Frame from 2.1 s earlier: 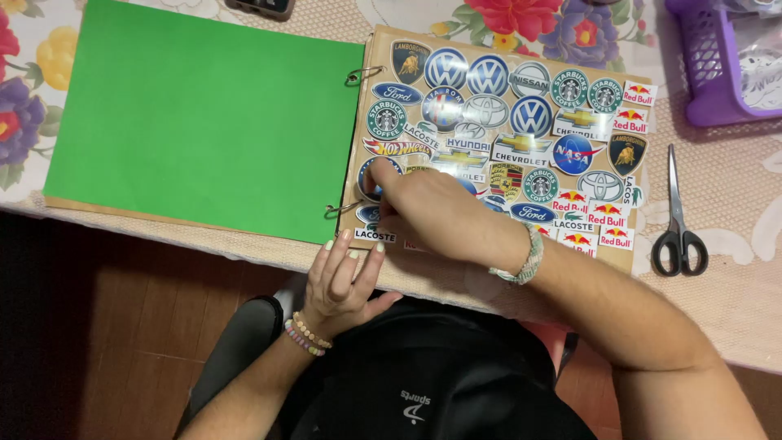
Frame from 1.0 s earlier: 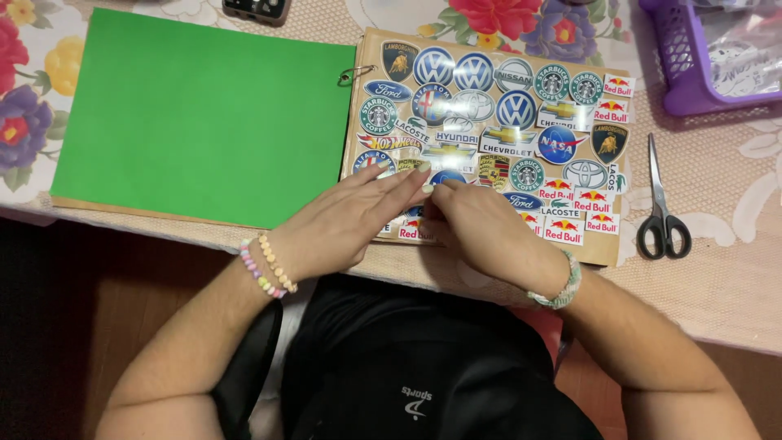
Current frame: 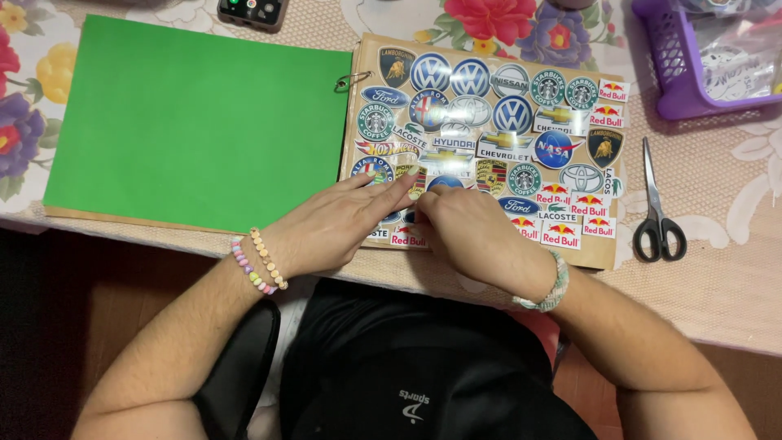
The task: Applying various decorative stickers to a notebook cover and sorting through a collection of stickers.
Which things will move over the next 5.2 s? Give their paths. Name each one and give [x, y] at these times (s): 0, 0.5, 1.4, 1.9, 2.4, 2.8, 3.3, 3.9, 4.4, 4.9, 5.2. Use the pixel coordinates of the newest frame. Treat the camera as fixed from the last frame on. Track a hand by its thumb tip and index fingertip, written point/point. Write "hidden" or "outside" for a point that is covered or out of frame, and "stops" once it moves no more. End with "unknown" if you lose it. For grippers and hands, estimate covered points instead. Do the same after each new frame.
ring-bound sticker album with green cover: [349, 144] [349, 144] [349, 144] [349, 144] [349, 144] [349, 144] [349, 144] [349, 144] [360, 140] stops
left hand: [363, 219]/[413, 177] [404, 285]/[399, 243] [412, 235]/[412, 165] [413, 237]/[406, 162] [413, 238]/[406, 161] [419, 243]/[424, 194] [427, 269]/[427, 211] [488, 257]/[493, 231] [396, 130]/[389, 118] [294, 120]/[276, 139] [320, 132]/[297, 145]
right hand: [430, 227]/[425, 213] [498, 174]/[504, 163] [436, 218]/[433, 203] [443, 211]/[434, 204] [438, 208]/[432, 198] [442, 203]/[444, 173] [613, 256]/[635, 252] [679, 133]/[683, 121] [751, 150]/[759, 144] [614, 138]/[616, 137] [556, 177]/[559, 160]

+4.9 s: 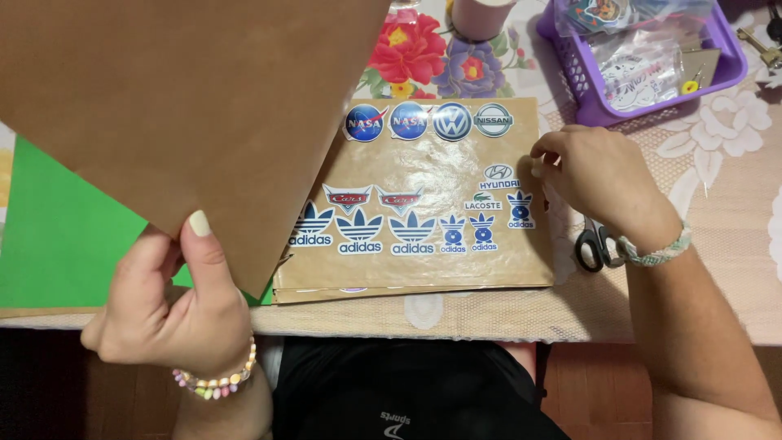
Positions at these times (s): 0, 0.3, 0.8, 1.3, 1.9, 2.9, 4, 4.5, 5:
ring-bound sticker album with green cover: [299, 202] [294, 202] [279, 205] [284, 207] [284, 207] [284, 207] [293, 211] [284, 196] [292, 196]
Lacoste crocodile sticker: [483, 203] [480, 202] [481, 201] [705, 166] [503, 277] [499, 283] hidden hidden hidden
left hand: [188, 217]/[177, 235] [220, 220]/[202, 235] [326, 220]/[327, 216] [422, 317]/[415, 282] [470, 353]/[469, 289] [488, 355]/[480, 288] [322, 192]/[316, 174] [11, 286]/[38, 285] [27, 283]/[20, 301]
right hand: [536, 163]/[540, 160] [491, 206]/[491, 189] [492, 201]/[497, 197] [730, 155]/[736, 172] [511, 270]/[517, 270] [506, 279]/[501, 262] [644, 256]/[659, 240] [558, 197]/[563, 182] [691, 184]/[697, 170]

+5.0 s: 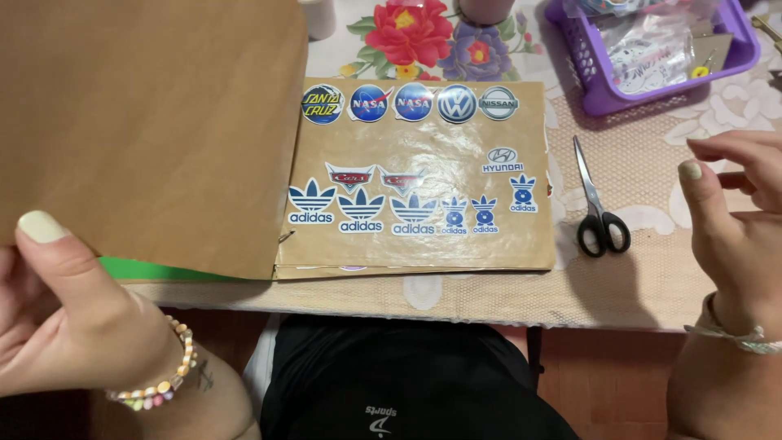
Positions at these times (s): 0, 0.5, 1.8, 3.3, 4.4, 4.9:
left hand: [29, 219]/[22, 239] [41, 223]/[33, 245] [273, 212]/[258, 228] [386, 213]/[389, 208] [382, 215]/[384, 211] [404, 220]/[401, 210]
right hand: [692, 157]/[698, 144] [522, 209]/[524, 175] [504, 174]/[506, 151] [526, 202]/[529, 170] [505, 175]/[511, 149] [523, 169]/[525, 163]

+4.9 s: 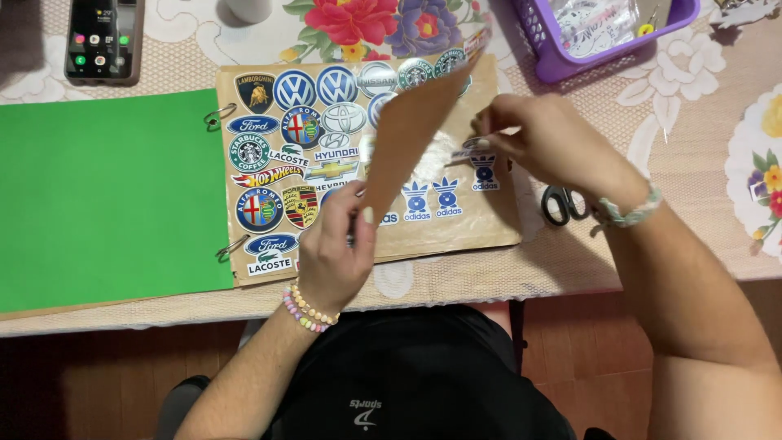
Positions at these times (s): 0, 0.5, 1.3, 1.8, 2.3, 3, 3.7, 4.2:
Hyundai logo sticker: [470, 149] [501, 222] [496, 228] [498, 227] [496, 228] [499, 228] [500, 234] [499, 236]
left hand: [366, 209]/[363, 199] [460, 291]/[455, 251] [455, 288]/[455, 251] [453, 288]/[455, 250] [452, 287]/[455, 250] [451, 284]/[450, 258] [465, 310]/[457, 299] [461, 252]/[459, 246]
right hand: [484, 143]/[486, 137] [509, 217]/[507, 211] [505, 225]/[506, 208] [506, 219]/[510, 201] [499, 225]/[504, 205] [494, 249]/[498, 239] [493, 244]/[497, 230] [492, 243]/[488, 226]

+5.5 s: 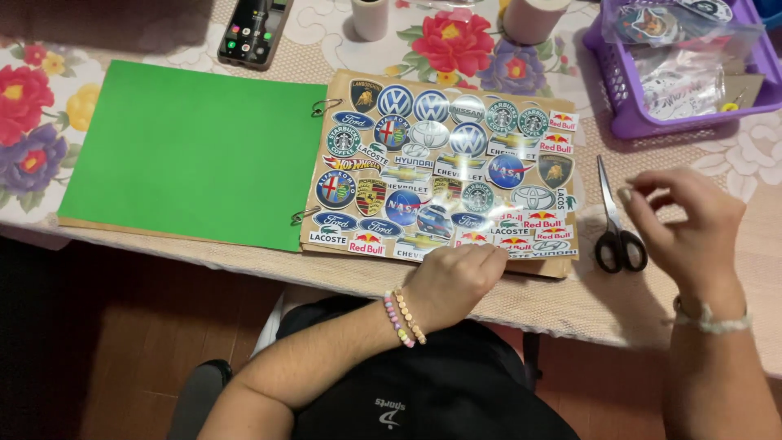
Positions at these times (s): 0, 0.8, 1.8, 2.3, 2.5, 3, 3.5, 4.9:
ring-bound sticker album with green cover: [324, 171] [343, 166] [306, 163] [313, 166] [306, 165] [352, 95] [401, 110] [447, 189]
left hand: [484, 260]/[493, 267] [278, 153]/[255, 208] [36, 242]/outside [310, 215]/[296, 218] [297, 205]/[284, 209] outside [391, 82]/[421, 93] [308, 139]/[325, 127]
right hand: [625, 188]/[633, 188] [611, 160]/[615, 159] [433, 191]/[433, 170] [396, 107]/[399, 75] [390, 81]/[407, 84] outside outside [565, 196]/[555, 186]

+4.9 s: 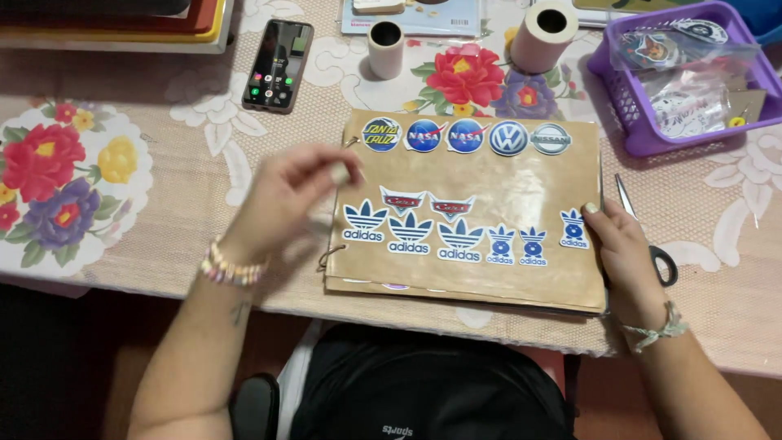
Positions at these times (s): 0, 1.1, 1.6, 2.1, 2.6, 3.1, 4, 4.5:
ring-bound sticker album with green cover: [467, 210] [451, 198] stops
left hand: [344, 177]/[360, 164] [356, 164]/[356, 118] [361, 174]/[360, 120] [365, 175]/[363, 116] [364, 179]/[364, 130] [365, 179]/[364, 131] [365, 180]/[362, 130] [365, 178]/[374, 146]
right hand: [584, 209]/[572, 200] [390, 147]/[390, 132] [393, 156]/[396, 132] [401, 147]/[402, 129] [391, 144]/[397, 134] [395, 141]/[399, 136] [386, 136]/[389, 132] [399, 133]/[401, 108]

